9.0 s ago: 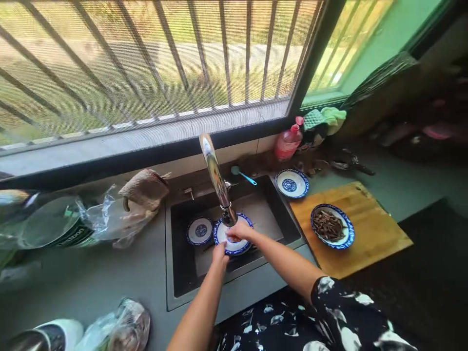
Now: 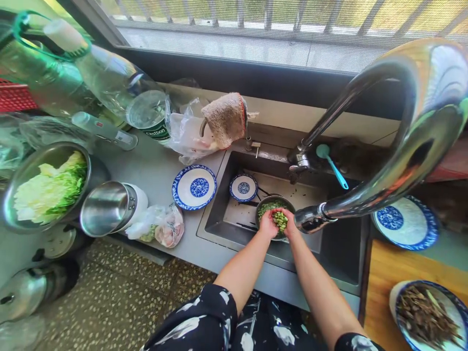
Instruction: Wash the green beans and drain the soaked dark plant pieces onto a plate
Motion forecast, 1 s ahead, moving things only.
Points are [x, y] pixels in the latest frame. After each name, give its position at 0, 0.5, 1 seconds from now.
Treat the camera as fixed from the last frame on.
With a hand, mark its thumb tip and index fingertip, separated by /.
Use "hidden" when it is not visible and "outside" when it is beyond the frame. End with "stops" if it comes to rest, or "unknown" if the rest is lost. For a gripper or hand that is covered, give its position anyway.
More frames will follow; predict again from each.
handful of green beans: [280, 220] [276, 220] [251, 217]
left hand: [271, 210]/[275, 209] [272, 209]/[275, 210] [247, 205]/[251, 204]

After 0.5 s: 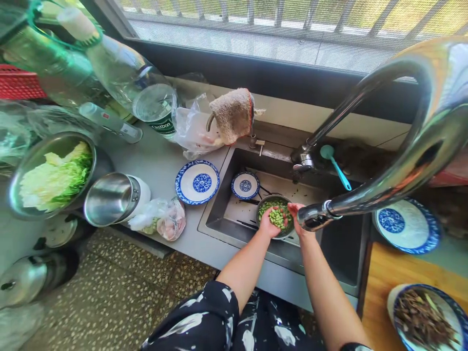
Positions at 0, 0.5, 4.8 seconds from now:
handful of green beans: [277, 218] [253, 213] [195, 184]
left hand: [273, 207]/[277, 208] [249, 201]/[253, 201] [277, 210]/[281, 212]

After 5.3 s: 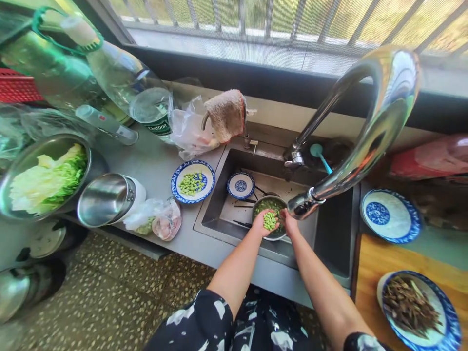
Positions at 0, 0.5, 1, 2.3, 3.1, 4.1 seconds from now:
handful of green beans: [271, 220] [282, 219] [283, 223] [288, 225] stops
left hand: [270, 211]/[272, 213] [280, 209]/[284, 209] [274, 209]/[280, 209] [274, 223]/[275, 222] [281, 219]/[281, 222] [284, 228]/[288, 231]

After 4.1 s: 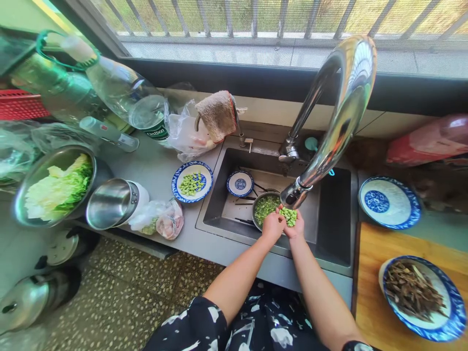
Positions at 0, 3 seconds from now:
handful of green beans: [290, 216] [195, 185]
left hand: [283, 220]/[287, 223] [266, 207]/[269, 201]

